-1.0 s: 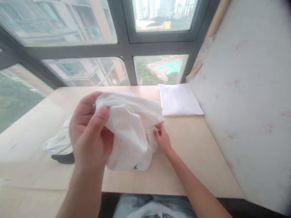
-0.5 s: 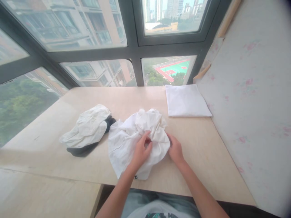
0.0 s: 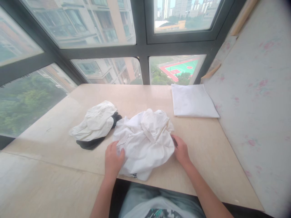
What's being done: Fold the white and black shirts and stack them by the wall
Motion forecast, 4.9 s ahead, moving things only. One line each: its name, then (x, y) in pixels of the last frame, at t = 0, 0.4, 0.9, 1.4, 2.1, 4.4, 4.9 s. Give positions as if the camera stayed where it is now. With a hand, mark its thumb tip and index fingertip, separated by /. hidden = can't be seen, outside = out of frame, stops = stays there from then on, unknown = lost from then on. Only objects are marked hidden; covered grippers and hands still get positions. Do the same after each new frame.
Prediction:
white T-shirt with 1977 print: (143, 143) (144, 143) (143, 144) (151, 140) (145, 143) (160, 113) (160, 120)
left hand: (121, 149)/(120, 143) (120, 152)/(119, 146) (119, 151)/(113, 146) (118, 153)/(115, 145) (116, 145)/(109, 140) (78, 78)/(79, 83) unknown
right hand: (172, 141)/(169, 137) (181, 133)/(179, 131) (145, 133)/(144, 129) (210, 150)/(213, 145) (159, 118)/(159, 108) unknown

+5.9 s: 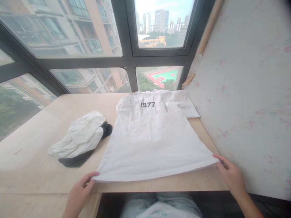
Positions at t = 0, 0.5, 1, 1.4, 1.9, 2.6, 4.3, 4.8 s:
left hand: (95, 179)/(98, 176) (109, 153)/(108, 146) unknown
right hand: (217, 162)/(212, 157) (201, 149)/(197, 144) (153, 123)/(149, 124) (154, 124)/(151, 124) (154, 124)/(151, 124) (154, 124)/(151, 125) (184, 93)/(183, 96) (188, 93)/(189, 96)

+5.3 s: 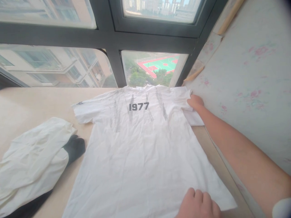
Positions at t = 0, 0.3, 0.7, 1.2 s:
right hand: (189, 101)/(190, 100) (187, 102)/(189, 100) (187, 97)/(188, 96) (165, 92)/(165, 94)

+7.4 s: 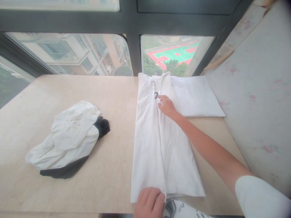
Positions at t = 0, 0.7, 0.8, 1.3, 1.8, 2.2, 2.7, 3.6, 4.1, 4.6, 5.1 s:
white T-shirt with 1977 print: (160, 136) (163, 134) (163, 136) (165, 139) (164, 136) (163, 134) (166, 136) (164, 133) (164, 135) (162, 148) (163, 153)
right hand: (160, 103)/(157, 97) (202, 190)/(191, 181) (201, 190)/(191, 182) (208, 186)/(201, 178) (208, 191)/(197, 179) (208, 190)/(199, 178) (210, 191)/(201, 181) (210, 191)/(205, 189) (195, 200)/(189, 187) outside/(195, 214) (216, 216)/(206, 214)

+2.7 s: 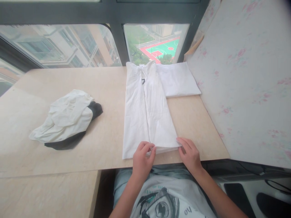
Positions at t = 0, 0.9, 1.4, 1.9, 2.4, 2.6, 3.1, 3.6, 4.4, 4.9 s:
white T-shirt with 1977 print: (148, 110) (148, 110) (148, 111) (147, 122) (147, 124) (151, 138) (152, 138) (143, 112) (144, 110) (142, 106)
left hand: (154, 148)/(155, 148) (155, 153)/(156, 152) (143, 163)/(139, 150) (123, 177)/(132, 172) (124, 175)/(128, 171) (127, 194)/(132, 191) (125, 161)/(126, 158) (118, 88)/(117, 86) (121, 88)/(116, 85) unknown
right hand: (182, 146)/(175, 140) (184, 147)/(179, 147) (172, 154)/(168, 146) (178, 165)/(171, 163) (185, 161)/(178, 160) (192, 177)/(187, 179) (186, 146)/(183, 147) (159, 83)/(157, 80) (152, 82)/(152, 79) (150, 76)/(150, 75)

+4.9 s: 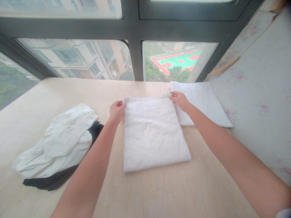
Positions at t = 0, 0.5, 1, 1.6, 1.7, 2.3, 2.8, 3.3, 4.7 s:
right hand: (167, 97)/(167, 95) (169, 104)/(167, 103) (164, 101)/(163, 99) (166, 98)/(163, 98) (164, 94)/(160, 94) (128, 105)/(128, 104) (132, 99)/(132, 100) (123, 101)/(132, 103) (132, 111)/(135, 107)

